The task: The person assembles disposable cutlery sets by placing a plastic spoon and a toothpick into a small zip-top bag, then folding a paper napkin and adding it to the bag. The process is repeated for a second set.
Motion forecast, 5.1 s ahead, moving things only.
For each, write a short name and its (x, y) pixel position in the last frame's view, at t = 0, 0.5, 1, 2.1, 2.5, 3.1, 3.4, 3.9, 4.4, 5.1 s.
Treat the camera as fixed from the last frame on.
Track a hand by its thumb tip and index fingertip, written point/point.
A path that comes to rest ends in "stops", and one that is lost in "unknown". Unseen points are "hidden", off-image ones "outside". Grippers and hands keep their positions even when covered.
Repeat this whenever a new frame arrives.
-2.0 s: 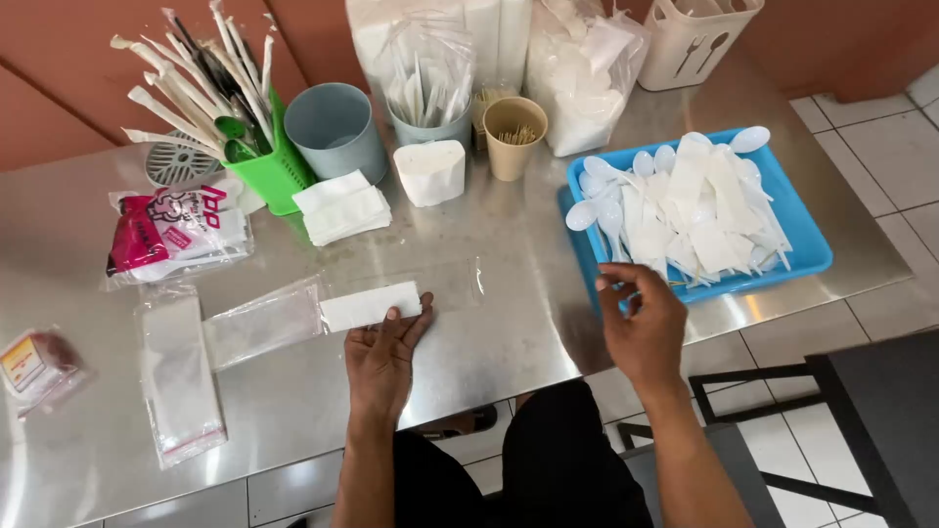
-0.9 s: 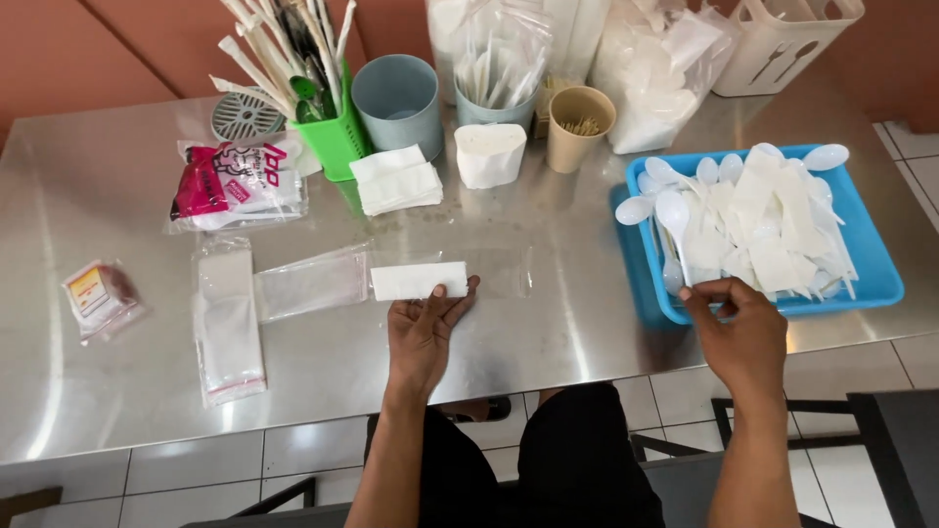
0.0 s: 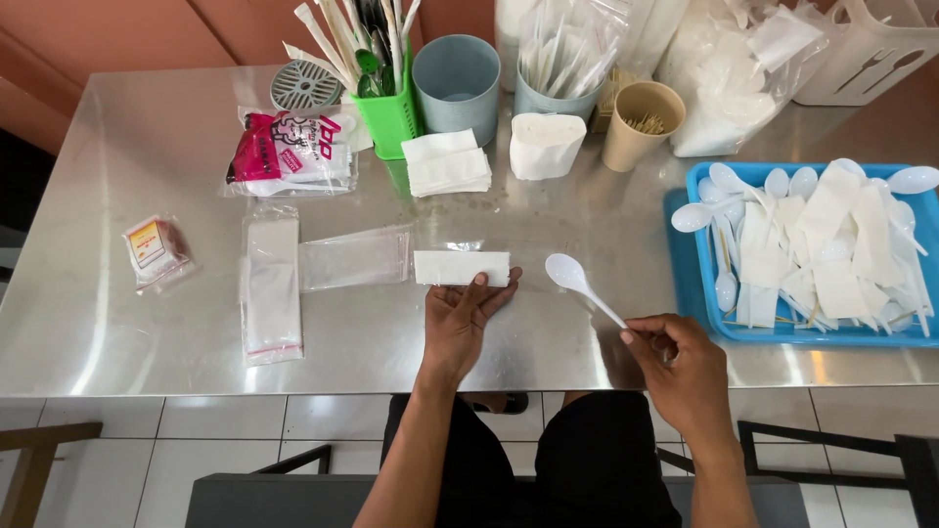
white plastic spoon: (585, 289) (568, 291) (550, 284) (494, 273) (491, 273) (481, 272) (480, 275) (474, 281) stops
left hand: (483, 277)/(488, 306) (484, 275)/(500, 291) (487, 276)/(489, 302) (497, 276)/(502, 257) (493, 281)/(497, 267) (486, 270)/(489, 259) stops
right hand: (626, 336)/(626, 328) (617, 329)/(614, 319) (616, 317)/(601, 290) (561, 288)/(556, 286) (562, 287)/(550, 282) (535, 303)/(544, 284) (539, 297)/(544, 290) (528, 306)/(533, 291) (531, 304)/(534, 295) (537, 303)/(537, 296)

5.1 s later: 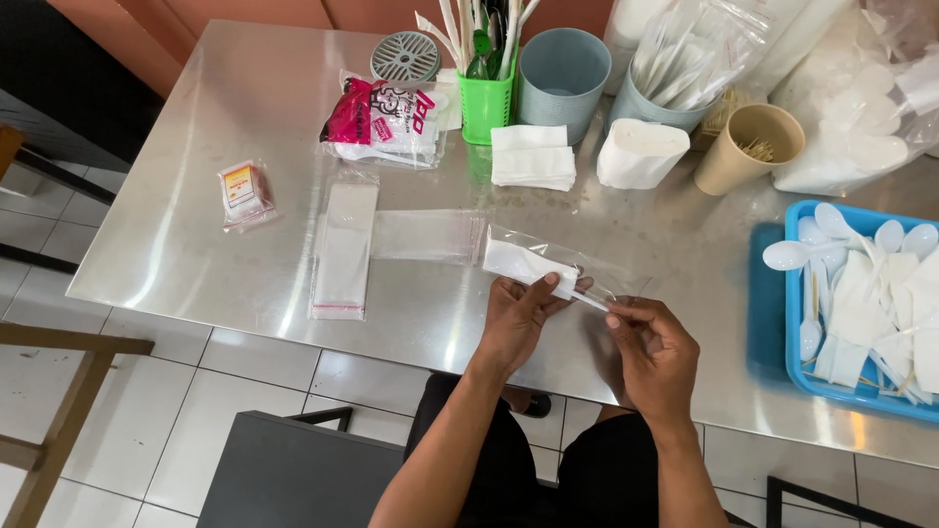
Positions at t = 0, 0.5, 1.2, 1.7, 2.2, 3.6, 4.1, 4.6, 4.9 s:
clear plastic bag: (558, 268) (564, 274) (565, 271) (563, 272) (567, 274) (567, 276) (573, 281) (566, 276) (565, 277)
folded white napkin: (530, 267) (539, 272) (535, 269) (534, 269) (535, 270) (544, 270) (549, 273) (540, 267) (540, 267)
wooden toothpick: hidden hidden hidden hidden hidden (608, 304) (601, 306) (596, 312) (587, 304)
left hand: (563, 276)/(563, 261) (538, 266)/(558, 257) (530, 264)/(546, 245) (530, 265)/(545, 246) (531, 266)/(546, 246) (571, 290)/(554, 254) stops
right hand: (609, 313)/(610, 306) (631, 320)/(636, 308) (835, 335)/(837, 323) (823, 314)/(829, 324) (822, 331)/(822, 333) (632, 311)/(663, 319) (622, 315)/(655, 325) (629, 328)/(638, 327) (634, 325)/(633, 317)

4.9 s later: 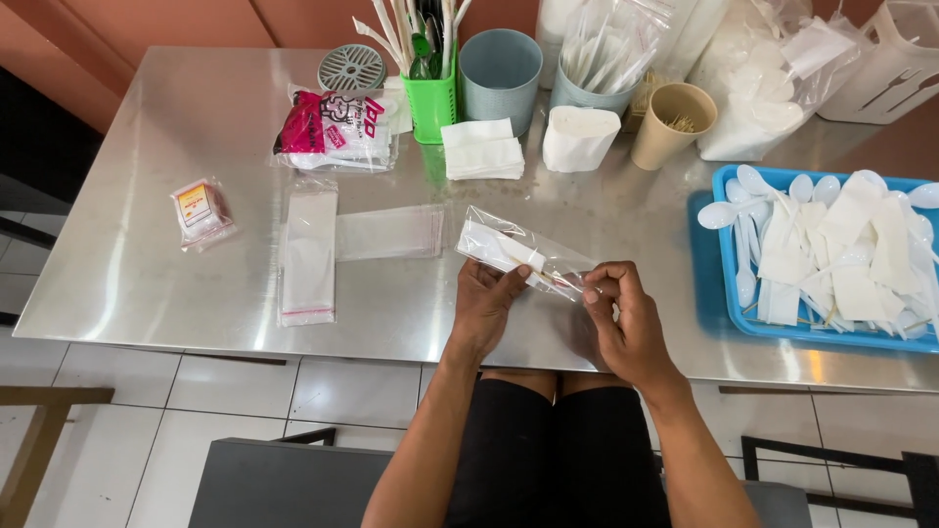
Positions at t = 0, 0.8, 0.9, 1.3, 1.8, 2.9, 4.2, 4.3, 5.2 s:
clear plastic bag: (524, 254) (523, 251) (527, 250) (532, 253) (538, 260) (595, 280) (574, 240) (577, 236) (570, 240)
folded white napkin: (500, 249) (497, 248) (497, 247) (503, 249) (511, 255) (573, 303) (578, 261) (581, 255) (569, 258)
white plastic spoon: (519, 261) (513, 257) (515, 256) (522, 260) (524, 265) (593, 292) (584, 239) (588, 235) (579, 237)
wooden toothpick: (546, 276) (512, 256) (513, 255) (524, 259) (527, 267) (590, 290) (576, 257) (578, 252) (567, 255)
left hand: (535, 265)/(513, 238) (526, 263)/(507, 246) (528, 263)/(510, 245) (537, 265)/(521, 250) (534, 282)/(519, 262) (550, 279)/(562, 266) (570, 190)/(574, 177) (567, 189)/(578, 170) (549, 187)/(565, 179)
right hand: (590, 289)/(589, 282) (615, 286)/(626, 276) (606, 289)/(607, 271) (573, 297)/(590, 269) (551, 316)/(560, 283) (645, 254)/(661, 234) (594, 189)/(585, 178) (597, 185)/(589, 173) (616, 170)/(587, 176)

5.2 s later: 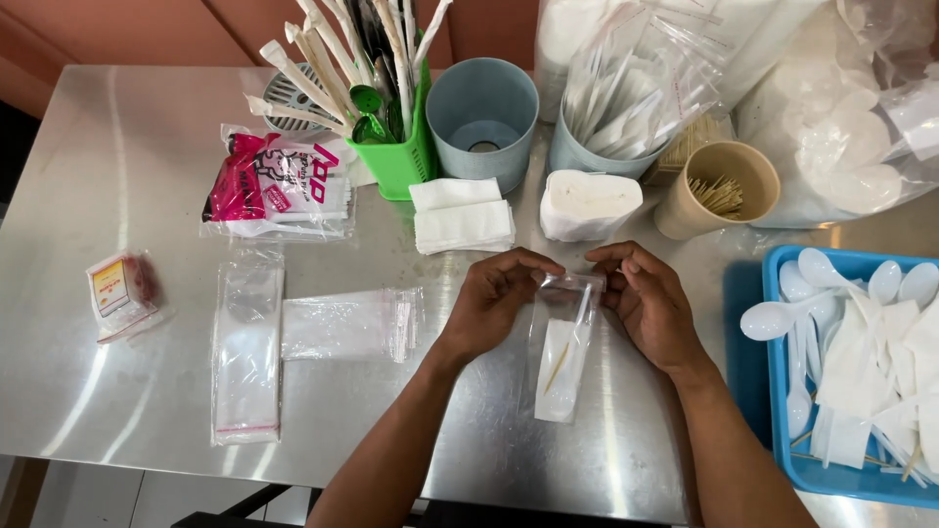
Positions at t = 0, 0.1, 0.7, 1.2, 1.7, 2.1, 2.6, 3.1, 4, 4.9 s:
clear plastic bag: (562, 346) (561, 348) (556, 353) (554, 356) (549, 360) (543, 359) (535, 353) (536, 361) (530, 350) (533, 353)
folded white napkin: (560, 371) (560, 371) (556, 375) (555, 377) (548, 379) (543, 377) (532, 372) (533, 381) (526, 369) (529, 375)
white plastic spoon: (574, 343) (574, 343) (569, 346) (567, 349) (562, 354) (557, 353) (548, 347) stops
wooden toothpick: (558, 367) (557, 368) (553, 371) (553, 374) (548, 374) (540, 373) (531, 363) (530, 375) stops
left hand: (537, 276)/(557, 270) (539, 274)/(564, 270) (550, 267)/(562, 253) (563, 277)/(565, 280) (569, 280)/(570, 285) (559, 273)/(560, 285) (551, 264)/(552, 279) (570, 281)/(571, 279) (553, 266)/(552, 278) (551, 270)/(560, 286)
right hand: (625, 256)/(588, 254) (623, 258)/(588, 265) (586, 280)/(582, 288) (585, 280)/(582, 285) (574, 292)/(575, 292) (576, 290)/(575, 293) (578, 288)/(583, 293) (581, 295)/(590, 303) stops

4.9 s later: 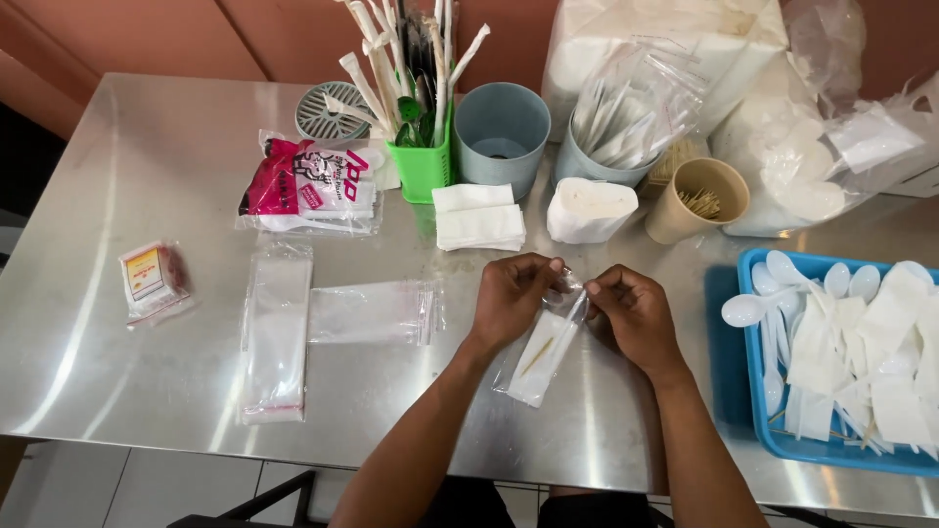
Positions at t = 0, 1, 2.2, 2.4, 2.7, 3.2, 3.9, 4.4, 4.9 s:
clear plastic bag: (544, 340) (543, 354) (595, 215) (644, 102) (689, 61) (679, 61) (644, 105) (616, 111) hidden
folded white napkin: (541, 359) (541, 370) (595, 237) (641, 137) (678, 99) (670, 89) hidden hidden hidden
white plastic spoon: (555, 339) (551, 351) (599, 219) hidden hidden hidden hidden hidden hidden
wooden toothpick: (538, 355) (536, 367) (594, 252) (640, 155) (677, 119) (675, 80) hidden hidden hidden
left hand: (564, 263)/(570, 278) (574, 282)/(570, 286) (595, 138)/(599, 147) (650, 1)/(648, 15) outside outside (642, 58)/(624, 72) (595, 97)/(591, 95) (624, 119)/(614, 99)
right hand: (591, 284)/(587, 295) (582, 291)/(581, 302) (595, 276)/(588, 270) (599, 276)/(592, 280) (600, 274)/(592, 277) (603, 270)/(594, 275) (601, 269)/(593, 272) (595, 273)/(587, 265) (600, 270)/(591, 264)

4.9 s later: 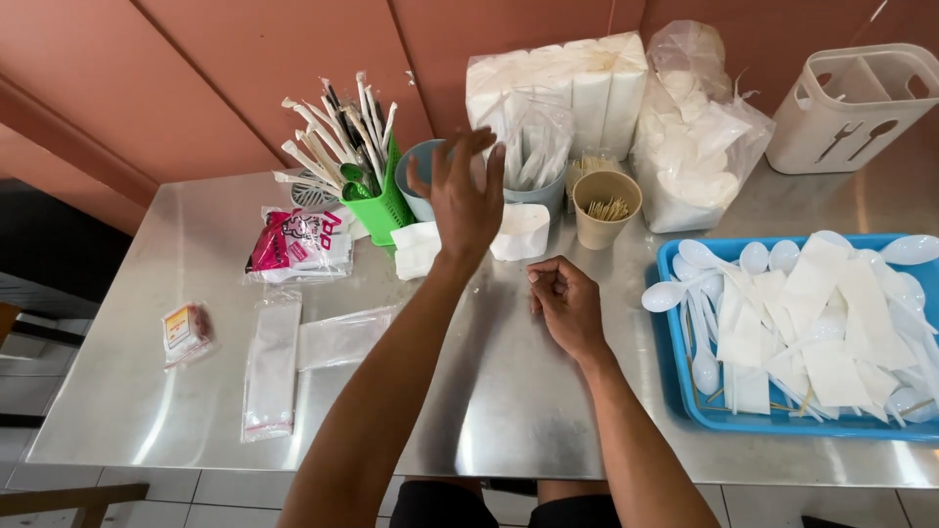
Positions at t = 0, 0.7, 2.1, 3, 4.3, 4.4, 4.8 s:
clear plastic bag: hidden (341, 340) (347, 340) (346, 341) (497, 409) stops
left hand: (501, 147)/(490, 134) (485, 366)/(474, 329) (357, 373)/(358, 351) (324, 356)/(330, 350) (543, 492)/(527, 421) (542, 490)/(527, 421) (545, 484)/(530, 419)
right hand: (534, 276)/(527, 272) (537, 291)/(532, 287) (542, 405)/(547, 366) (544, 399)/(542, 373) (585, 385)/(580, 365) (602, 384)/(602, 368) (799, 312)/(816, 270)

